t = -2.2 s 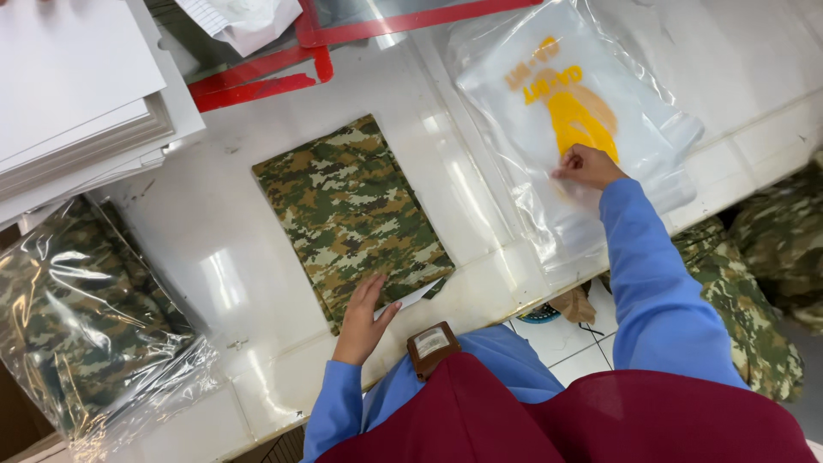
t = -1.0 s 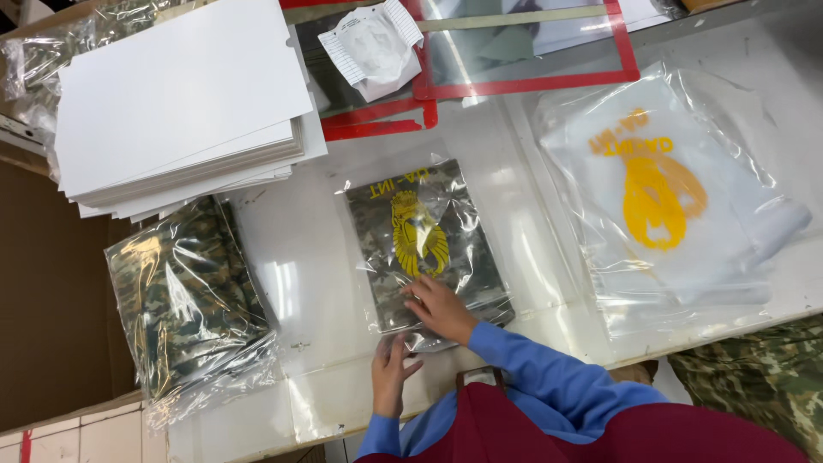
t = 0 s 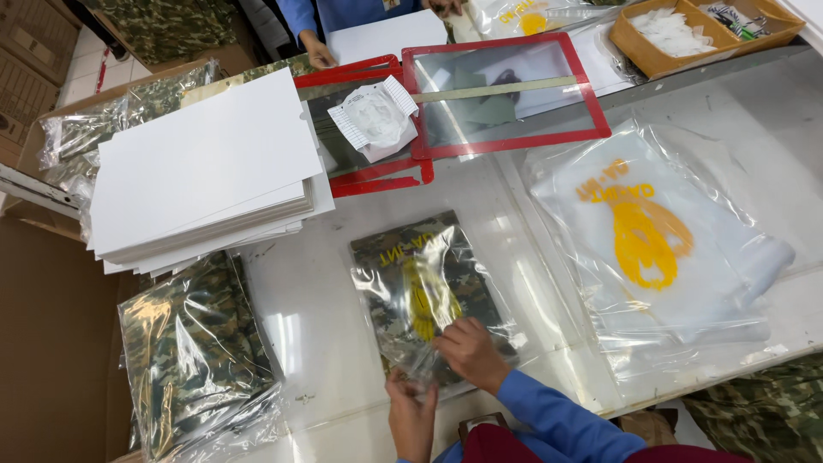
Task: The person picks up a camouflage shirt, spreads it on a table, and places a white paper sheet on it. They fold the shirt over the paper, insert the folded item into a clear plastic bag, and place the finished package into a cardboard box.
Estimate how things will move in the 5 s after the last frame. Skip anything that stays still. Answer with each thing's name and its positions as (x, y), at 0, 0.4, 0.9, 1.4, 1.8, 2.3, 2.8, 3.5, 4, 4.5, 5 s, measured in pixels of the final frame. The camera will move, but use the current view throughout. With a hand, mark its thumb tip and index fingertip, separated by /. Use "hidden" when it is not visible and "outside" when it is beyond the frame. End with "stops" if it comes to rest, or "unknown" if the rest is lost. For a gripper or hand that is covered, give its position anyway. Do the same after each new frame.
folded camouflage shirt: (431, 302) (431, 302) (431, 302) (431, 302) (431, 302) (431, 302) (431, 302) (448, 323) (440, 326) (461, 327) (461, 327)
clear plastic bag with yellow logo: (424, 302) (399, 304) (382, 263) (389, 211) (394, 220) (389, 236) (395, 231) (371, 242) (386, 237) (421, 230) (455, 288)
left hand: (434, 392)/(398, 382) (363, 415)/(364, 385) (344, 351)/(317, 330) (339, 235)/(338, 235) (353, 258)/(338, 247) (367, 300)/(358, 298) (361, 291)/(357, 289) (424, 276)/(420, 240) (468, 248)/(471, 237) (386, 301)/(384, 280) (413, 388)/(424, 363)
right hand: (438, 352)/(434, 352) (486, 339)/(481, 325) (462, 273)/(458, 251) (429, 189)/(434, 179) (436, 209)/(442, 194) (441, 231)/(442, 209) (441, 228)/(443, 209) (456, 254)/(469, 237) (464, 259)/(485, 226) (492, 268)/(484, 267) (541, 351)/(533, 344)

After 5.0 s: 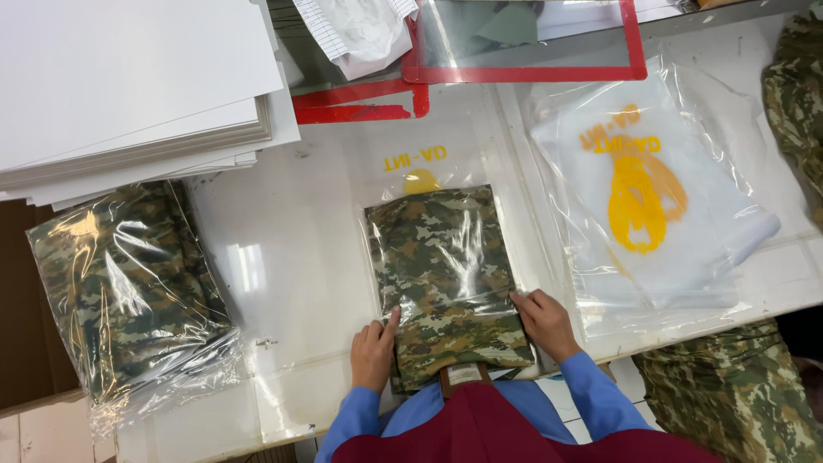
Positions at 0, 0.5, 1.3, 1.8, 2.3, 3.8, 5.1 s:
folded camouflage shirt: (446, 286) (450, 276) (421, 236) (422, 229) (434, 248) (408, 210) (402, 258)
clear plastic bag with yellow logo: (437, 238) (446, 268) (422, 234) (423, 233) (429, 251) (412, 224) (407, 272)
left hand: (385, 337)/(398, 315) (391, 332)/(375, 313) (410, 350)/(376, 316) (439, 321)/(443, 321) (465, 351)/(469, 346) (391, 330)/(369, 326) (378, 369)/(356, 362)
right hand: (520, 309)/(512, 302) (528, 317)/(541, 282) (509, 278)/(518, 257) (453, 336)/(447, 325) (349, 245)/(324, 235) (510, 265)/(513, 261) (507, 326)/(505, 316)

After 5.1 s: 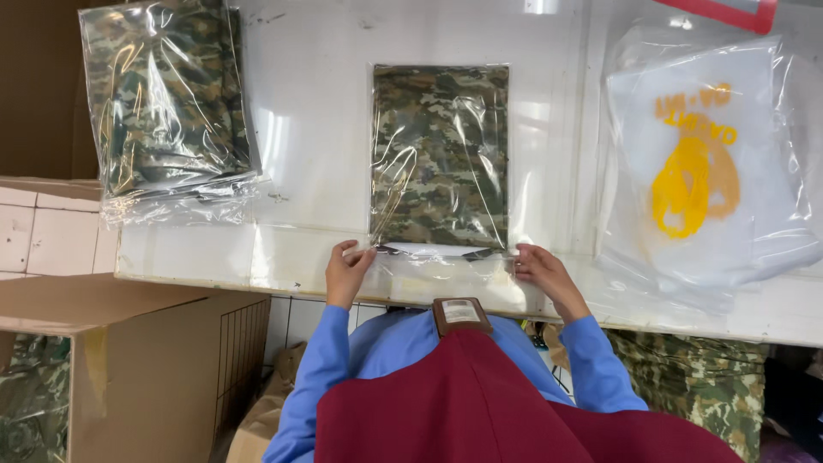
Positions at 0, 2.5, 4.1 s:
camouflage T-shirt: hidden (726, 452) (773, 433)
left hand: (380, 254)/(361, 244) (363, 265)/(365, 248) (500, 257)/(494, 230)
right hand: (518, 257)/(518, 251) (452, 319)/(451, 311) outside

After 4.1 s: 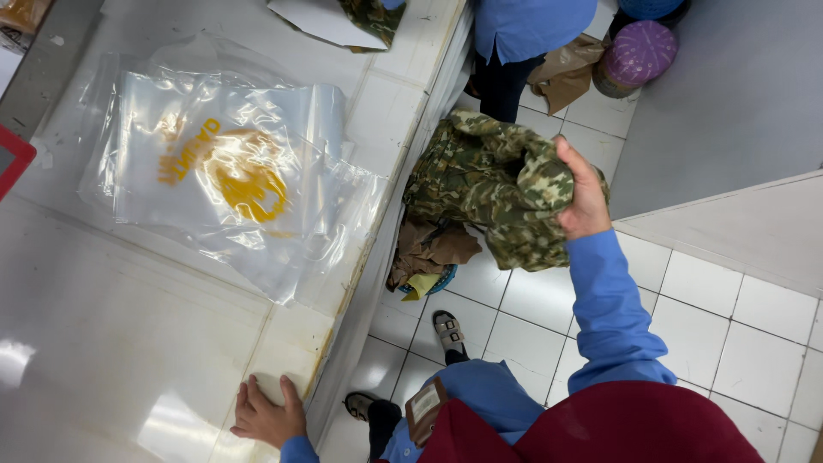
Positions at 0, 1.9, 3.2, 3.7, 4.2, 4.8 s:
camouflage T-shirt: (508, 180) outside (165, 410) stops
left hand: (283, 379)/(252, 379) outside outside unknown
right hand: (556, 152)/(552, 157) (236, 169)/(229, 178) outside outside outside (229, 355)/(214, 336)

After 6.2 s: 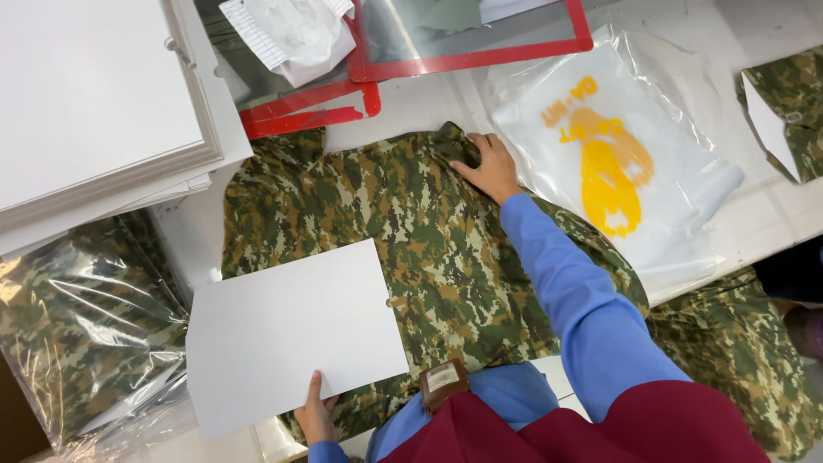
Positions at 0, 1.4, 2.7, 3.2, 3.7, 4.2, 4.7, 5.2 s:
camouflage T-shirt: (431, 257) (427, 241) (427, 241) (428, 239) (432, 220) (440, 220) (414, 224) (421, 226)
white paper sheet: (296, 334) (338, 297) (337, 260) stops
left hand: (317, 379)/(306, 389) (363, 342)/(354, 339) (311, 450)/outside (348, 427)/outside (312, 280)/(282, 274) (283, 274)/(277, 284) (278, 286)/(267, 280) (249, 219)/(219, 212)
right hand: (451, 168)/(468, 139) (452, 283)/(434, 257) (403, 281)/(426, 265) (408, 278)/(433, 266) (429, 284)/(444, 283) (625, 232)/(615, 219) (567, 171)/(578, 178) (547, 118)/(567, 93)

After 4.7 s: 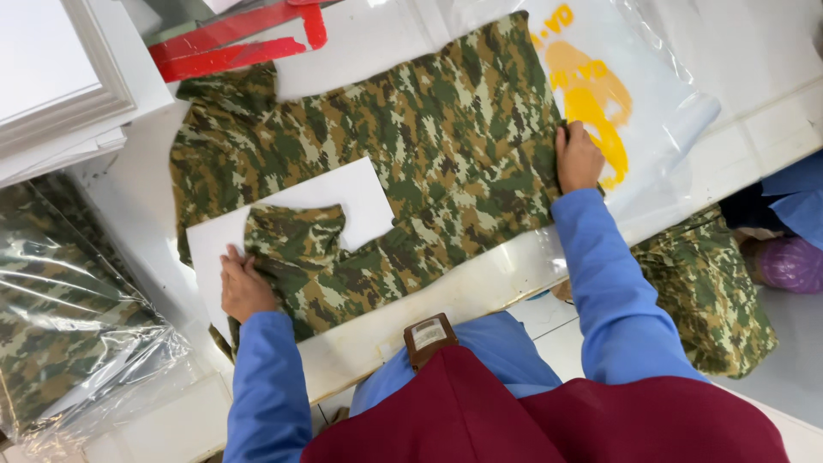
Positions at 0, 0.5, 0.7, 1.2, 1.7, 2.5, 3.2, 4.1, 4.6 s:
camouflage T-shirt: (392, 186) (399, 189) (403, 185) (422, 239) (450, 225) (450, 232) (447, 222) (445, 217) (444, 227)
left hand: (242, 259)/(229, 253) (202, 184)/(163, 176) (239, 167)/(205, 151) (277, 322)/(264, 325) (258, 299)/(236, 273) (247, 275)/(250, 242) (301, 319)/(287, 317) (285, 299)/(282, 307) (285, 303)/(282, 316)
right hand: (558, 130)/(570, 137) (541, 67)/(565, 37) (523, 65)/(532, 50) (596, 144)/(603, 135) (549, 150)/(574, 115) (374, 288)/(346, 262) (287, 320)/(283, 286) (311, 360)/(292, 342) outside

